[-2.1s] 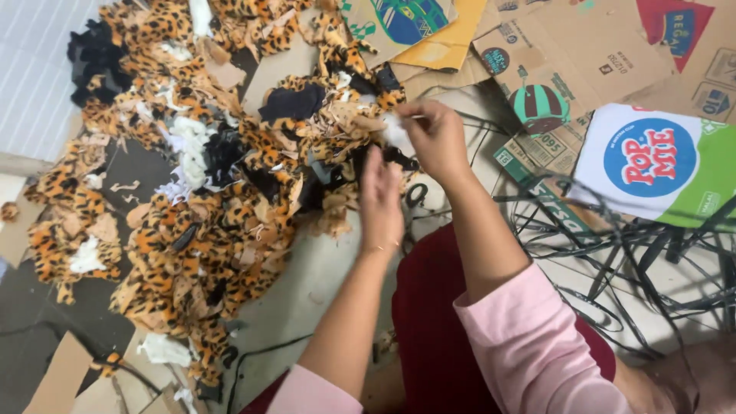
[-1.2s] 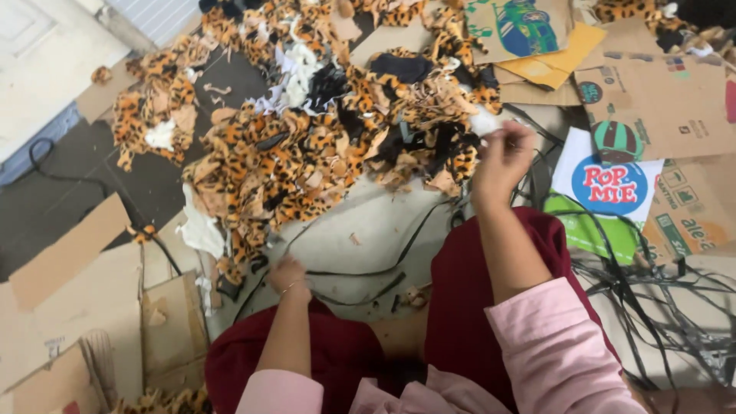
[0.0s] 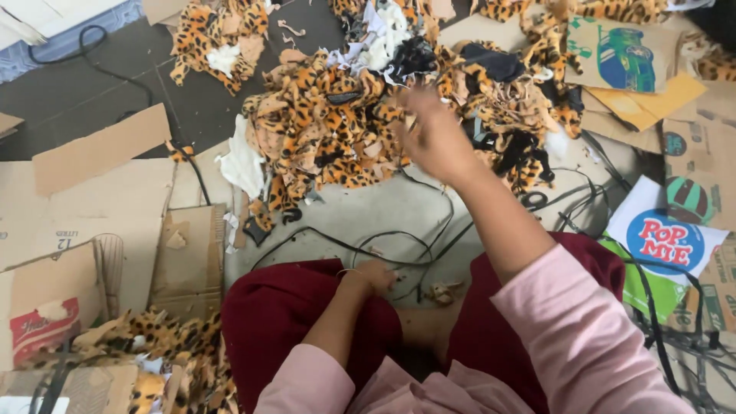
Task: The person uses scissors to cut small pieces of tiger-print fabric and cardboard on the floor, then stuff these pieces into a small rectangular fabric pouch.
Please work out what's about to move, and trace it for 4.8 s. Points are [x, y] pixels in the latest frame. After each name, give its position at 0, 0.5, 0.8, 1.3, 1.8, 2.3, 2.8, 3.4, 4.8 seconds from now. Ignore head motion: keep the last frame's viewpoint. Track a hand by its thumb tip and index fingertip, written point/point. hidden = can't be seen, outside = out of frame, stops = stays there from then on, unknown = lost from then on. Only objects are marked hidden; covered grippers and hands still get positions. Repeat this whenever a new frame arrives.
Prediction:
black plastic strap with printed end: [443, 213] [432, 182] [423, 176] [423, 177] [426, 177] [426, 176] [426, 178] [418, 177] [426, 165]
long black plastic strap: [368, 253] [368, 253] [368, 253] [368, 253] [368, 253] [368, 253] [342, 238] [346, 233] [353, 241]
left hand: [400, 273]/[386, 288] [387, 245]/[388, 252] [385, 239]/[386, 244] [390, 243]/[390, 251] [394, 254]/[387, 229] [392, 256]/[391, 240] [389, 258]/[393, 241] [396, 256]/[389, 228] [398, 259]/[404, 248]
right hand: [405, 129]/[398, 116] [402, 242]/[406, 228] [396, 286]/[399, 286] [384, 376]/[377, 379] [405, 334]/[404, 323] [407, 358]/[403, 347] [422, 283]/[413, 271] [428, 225]/[417, 208] [402, 214]/[410, 190]

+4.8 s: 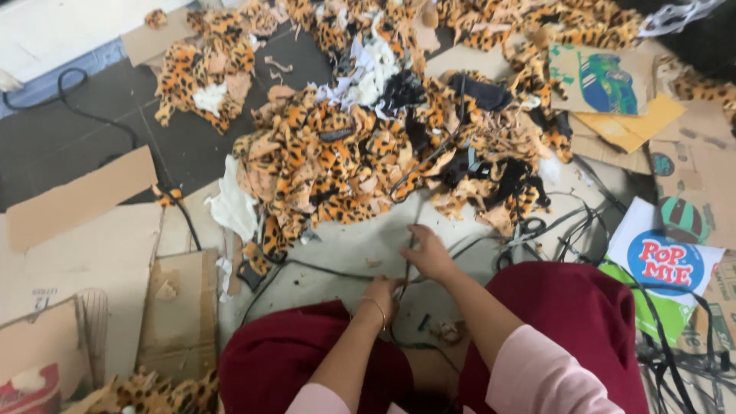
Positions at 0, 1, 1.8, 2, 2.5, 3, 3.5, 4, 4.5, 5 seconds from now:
brown cardboard piece with green ball print: [696, 182] [696, 182] [696, 182] [696, 182] [696, 182] [696, 182] [623, 225] [501, 170] [404, 231] [392, 256]
black plastic strap with printed end: [421, 198] [367, 212] [356, 191] stops
long black plastic strap: [351, 276] [302, 272] stops
left hand: [399, 295]/[404, 282] [402, 282]/[400, 267] [404, 278]/[397, 248] [429, 278]/[426, 241] [585, 264]/[604, 228] [647, 275]/[626, 229] [650, 240]/[601, 203] [525, 190]/[516, 186] [376, 237]/[374, 230] [348, 263]/[329, 258]
right hand: [401, 251]/[407, 226] [410, 265]/[406, 254] [413, 270]/[409, 256] [431, 271]/[430, 254] [598, 254]/[605, 239] [684, 226]/[688, 224] [654, 292]/[671, 283] [543, 266]/[551, 236] [463, 210]/[466, 204] [433, 247]/[439, 234]

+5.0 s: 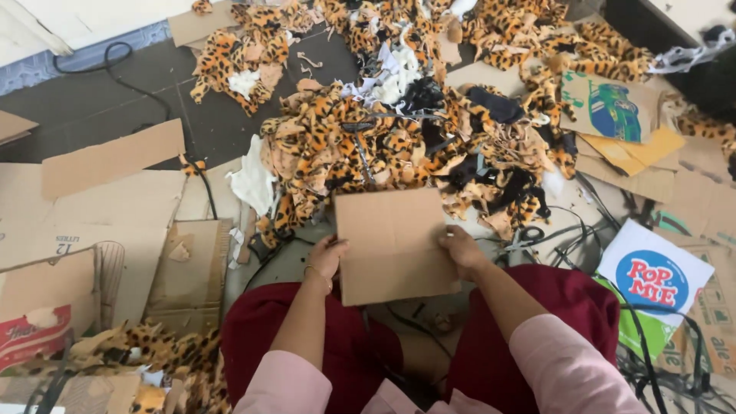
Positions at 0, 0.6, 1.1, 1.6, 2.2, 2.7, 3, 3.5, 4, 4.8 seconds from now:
brown cardboard piece with green ball print: [394, 245] [408, 253] [396, 256] [395, 250] [396, 251] [400, 261] stops
narrow tiger-print fabric strip: hidden hidden hidden hidden hidden hidden [310, 120] [304, 118] [387, 192] [398, 215]
left hand: [355, 241]/[336, 236] [367, 264]/[363, 248] [364, 264]/[358, 246] [370, 284]/[380, 247] [392, 270]/[392, 225] [368, 177]/[357, 167] [329, 170]/[328, 172] [311, 159]/[329, 157] [384, 216]/[384, 205] [370, 238]/[371, 241]
right hand: [435, 239]/[442, 229] [450, 249]/[457, 239] [429, 262]/[437, 233] [411, 289]/[398, 249] [410, 269]/[402, 244] [388, 221]/[385, 210] [344, 163]/[340, 157] [357, 132]/[355, 120] [425, 212]/[420, 199] [433, 231]/[440, 223]

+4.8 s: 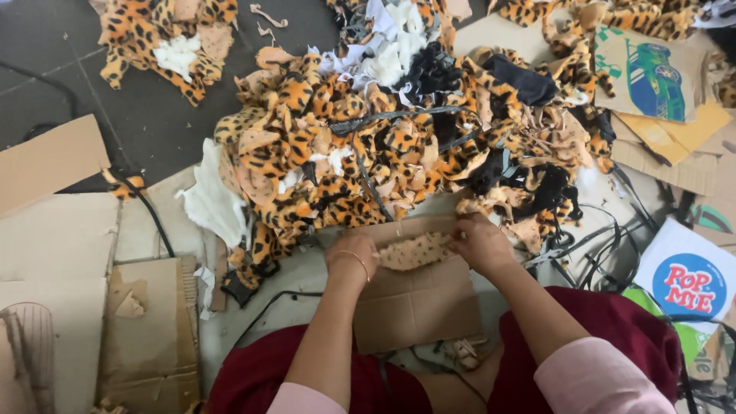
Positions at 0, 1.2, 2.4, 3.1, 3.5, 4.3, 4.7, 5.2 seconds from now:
narrow tiger-print fabric strip: [414, 251] [411, 234] [400, 233] stops
L-shaped tiger-print fabric scrap: hidden hidden [260, 192] [439, 268] [426, 272] [421, 271] [431, 268] [449, 272]
left hand: [373, 263]/[373, 264] [390, 254]/[397, 251] [334, 206]/[340, 195] [426, 264]/[422, 223] [406, 271]/[421, 249] [408, 282]/[404, 276] [408, 272]/[407, 265] [429, 275]/[416, 258]
right hand: [448, 249]/[455, 237] [434, 243]/[434, 234] [288, 215]/[256, 191] [432, 245]/[446, 236] [429, 257]/[434, 237] [430, 282]/[443, 261] [453, 274]/[453, 265] [469, 262]/[473, 265]

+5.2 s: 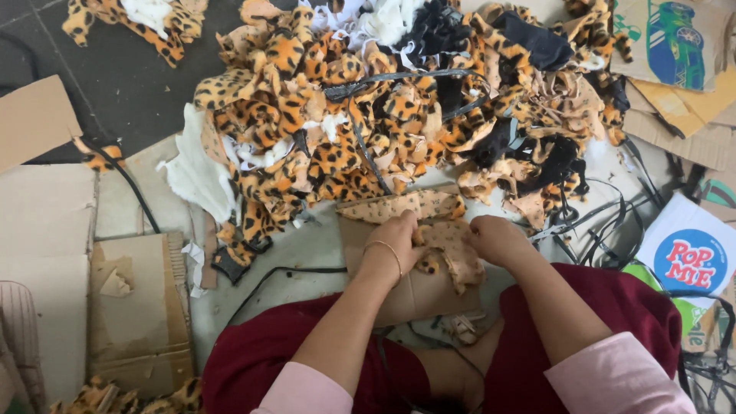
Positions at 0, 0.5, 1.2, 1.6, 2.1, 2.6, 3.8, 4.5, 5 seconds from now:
L-shaped tiger-print fabric scrap: [449, 247] [446, 242] [435, 239] [424, 235] stops
small tiger-print fabric scrap: hidden hidden hidden hidden hidden hidden [317, 143] [414, 245] [421, 261]
left hand: [428, 251]/[414, 233] [420, 231]/[410, 226] [404, 238]/[400, 230] [395, 231]/[382, 216] [405, 230]/[407, 221] [380, 185]/[361, 159] [321, 171]/[320, 166] [416, 233]/[414, 206] [400, 244]/[409, 238]
right hand: [468, 237]/[473, 240] [465, 239]/[475, 233] [442, 250]/[439, 240] [442, 247]/[439, 241] [436, 240]/[433, 229] [393, 177]/[384, 166] [356, 136]/[358, 134] [412, 235]/[411, 221] [434, 258]/[431, 254]

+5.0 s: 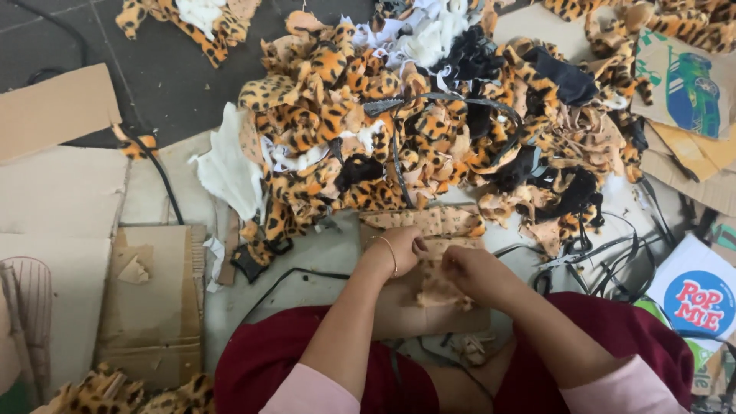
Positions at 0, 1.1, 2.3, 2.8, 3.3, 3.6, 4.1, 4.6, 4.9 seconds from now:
long tiger-print fabric scrap: hidden hidden [324, 147] [330, 113] [331, 158] [366, 103] [398, 239] [382, 259] [381, 262]
left hand: [416, 257]/[424, 252] [416, 254]/[426, 251] [322, 188]/[294, 176] [321, 178]/[329, 177] [305, 182]/[304, 178] [309, 175]/[333, 174] [403, 236]/[394, 204] [378, 233]/[375, 219] [368, 230]/[365, 216]
right hand: [450, 274]/[446, 270] [455, 264]/[457, 259] [354, 138]/[359, 132] [373, 114]/[374, 95] [341, 166]/[345, 153] [372, 134]/[366, 112] [403, 272]/[408, 226] [385, 289]/[384, 279] [386, 295]/[384, 288]

